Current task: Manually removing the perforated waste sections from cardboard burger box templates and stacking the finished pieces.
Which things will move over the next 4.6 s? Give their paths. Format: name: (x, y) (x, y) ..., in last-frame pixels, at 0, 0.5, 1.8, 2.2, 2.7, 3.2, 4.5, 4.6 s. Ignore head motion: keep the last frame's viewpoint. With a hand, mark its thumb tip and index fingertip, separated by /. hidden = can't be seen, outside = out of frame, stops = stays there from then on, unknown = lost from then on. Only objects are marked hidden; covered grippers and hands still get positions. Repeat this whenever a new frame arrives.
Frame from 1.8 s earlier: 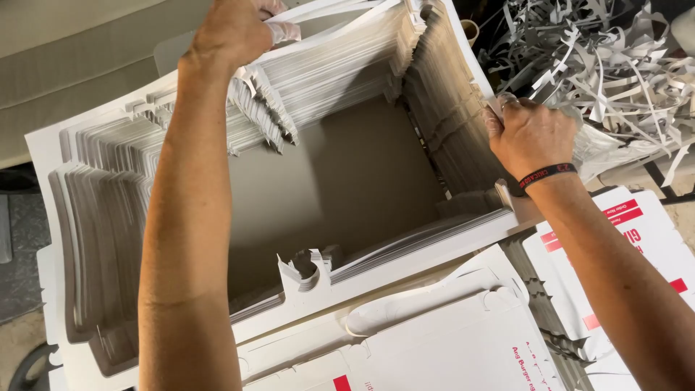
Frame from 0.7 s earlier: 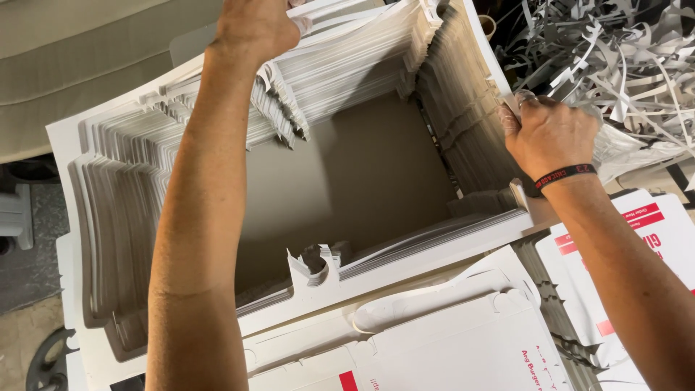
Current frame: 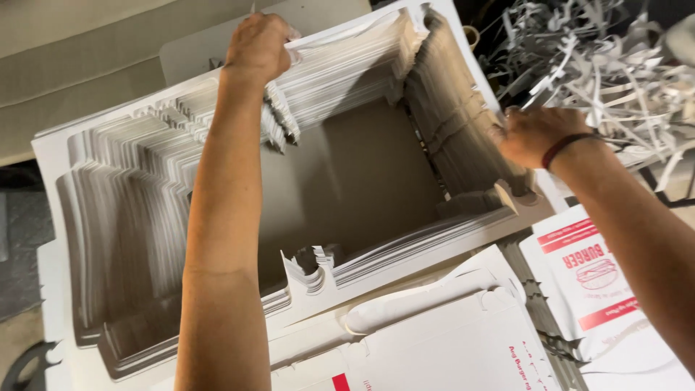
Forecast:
white cardboard waste frames: (285, 174) (282, 185) (285, 162) (301, 185) (297, 187) (304, 182) (332, 285) (332, 285)
bunch of printed burger box blanks: (418, 356) (418, 356) (418, 356) (418, 356) (418, 356) (418, 356) (418, 356) outside
left hand: (302, 60)/(297, 35) (123, 170)/(108, 184) (162, 360)/(138, 257) (182, 371)/(178, 305) (170, 365)/(171, 329) (179, 360)/(172, 329) outside outside
right hand: (497, 134)/(513, 124) (468, 126)/(506, 93) unknown

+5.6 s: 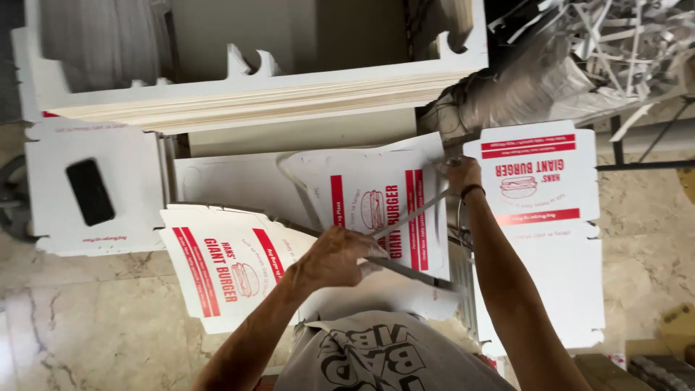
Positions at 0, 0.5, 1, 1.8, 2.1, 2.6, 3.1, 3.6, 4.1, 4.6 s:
bunch of printed burger box blanks: (304, 266) (310, 268) (312, 270) (308, 268) (308, 264) (309, 265) (306, 266) (310, 258) (305, 248) (311, 256)
white cardboard waste strips: (418, 201) (456, 187) (445, 191) (362, 148) (354, 149) (348, 151) (348, 154) (351, 153) (416, 238) (478, 318)
bunch of printed burger box blanks: (326, 195) (326, 195) (326, 195) (326, 195) (326, 195) (326, 195) (305, 180) (285, 170) stops
left hand: (380, 268)/(377, 258) (378, 263)/(382, 250) (383, 270)/(385, 256) (368, 260)/(378, 257) (376, 255)/(378, 253) (377, 248)/(378, 247) (379, 240)/(380, 235) (384, 221)/(388, 208) (375, 184)/(379, 184) (348, 271)/(360, 254)
right hand: (446, 167)/(449, 166) (493, 151)/(491, 159) (495, 168)/(478, 165) (339, 148)/(336, 140) (329, 158)/(325, 150) (328, 160)/(329, 161) (336, 155)/(327, 160) (356, 146)/(362, 137) unknown

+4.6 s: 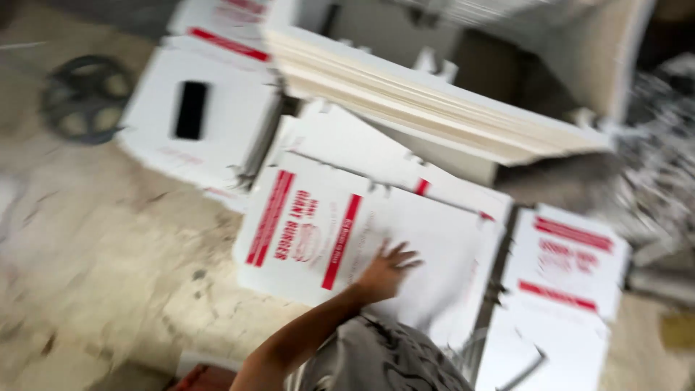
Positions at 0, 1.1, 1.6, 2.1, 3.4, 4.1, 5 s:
bunch of printed burger box blanks: (369, 250) (369, 247) (369, 247) (369, 247) (369, 247) (374, 236) (352, 269)
white cardboard waste strips: (505, 364) (480, 316) (491, 334) (419, 317) outside hidden hidden
left hand: (401, 275)/(421, 263) (499, 363)/(523, 337) (474, 332)/(488, 332) (425, 325)/(417, 315) (239, 269)/(223, 256) (274, 212)/(255, 202) (239, 250)/(242, 239)
right hand: (486, 379)/(487, 385) (467, 372)/(466, 373) unknown

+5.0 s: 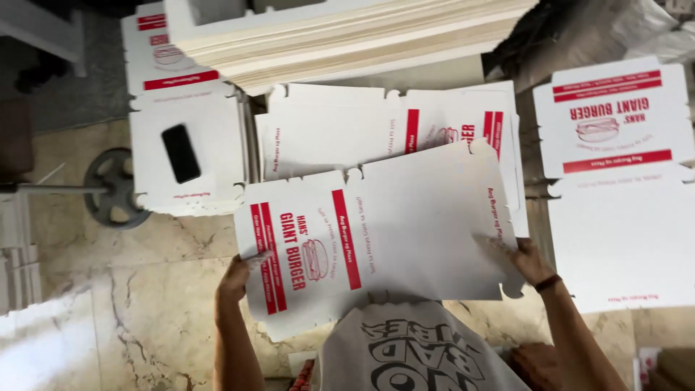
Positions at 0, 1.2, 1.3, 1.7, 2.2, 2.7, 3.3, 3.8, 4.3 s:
bunch of printed burger box blanks: (375, 234) (435, 195) (503, 202) outside (642, 184) (639, 179) (588, 177) stops
bunch of printed burger box blanks: (386, 133) (386, 133) (386, 133) (386, 133) (386, 133) (386, 133) (413, 160) (387, 160) (370, 153)
right hand: (493, 246)/(495, 241) (564, 272)/(579, 269) (581, 301)/(587, 297) outside (638, 305)/(624, 308) (634, 297)/(626, 304) (478, 162)/(520, 146) (475, 160)/(510, 136) (418, 195)/(436, 160)

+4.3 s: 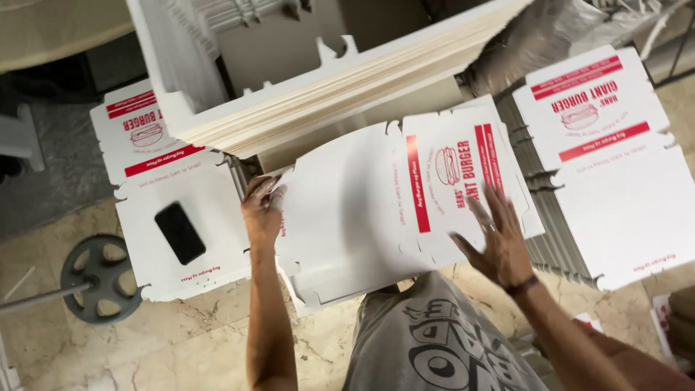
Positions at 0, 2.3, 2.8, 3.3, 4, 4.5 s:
bunch of printed burger box blanks: (396, 201) (610, 172) (606, 163) (592, 170) (607, 167) (607, 167)
right hand: (452, 230)/(466, 194) (608, 262)/(586, 272) (632, 263)/(652, 276) (615, 268)/(642, 270) (527, 214)/(529, 206) (529, 202)/(535, 196)

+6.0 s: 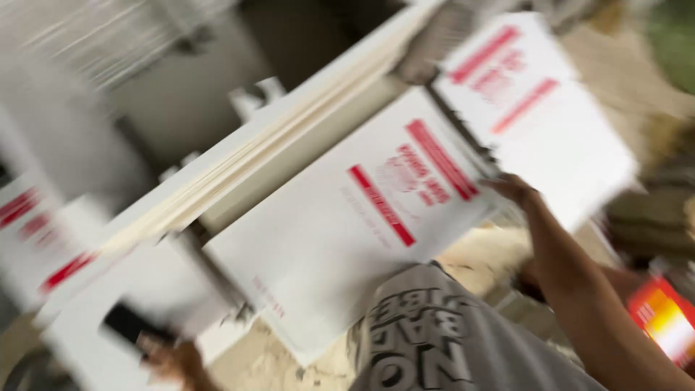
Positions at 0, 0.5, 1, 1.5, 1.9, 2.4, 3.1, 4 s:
perforated rectangular burger box sheets: (353, 223) (355, 216) (389, 226) (376, 221) (370, 215) (383, 218) (385, 217) (380, 238)
left hand: (177, 324)/(143, 337) (190, 337)/(197, 328) (393, 313)/(396, 304) (382, 276)/(384, 269) (382, 280)/(389, 274) (312, 334)/(309, 329) (286, 372)/(295, 353) (314, 390)/(288, 386)
right hand: (478, 182)/(490, 184) (481, 178)/(490, 179) (487, 177)/(483, 183) (513, 178)/(510, 177) (470, 194)/(459, 198) (498, 189)/(492, 180) (508, 142)/(502, 134) (509, 210)/(500, 199)

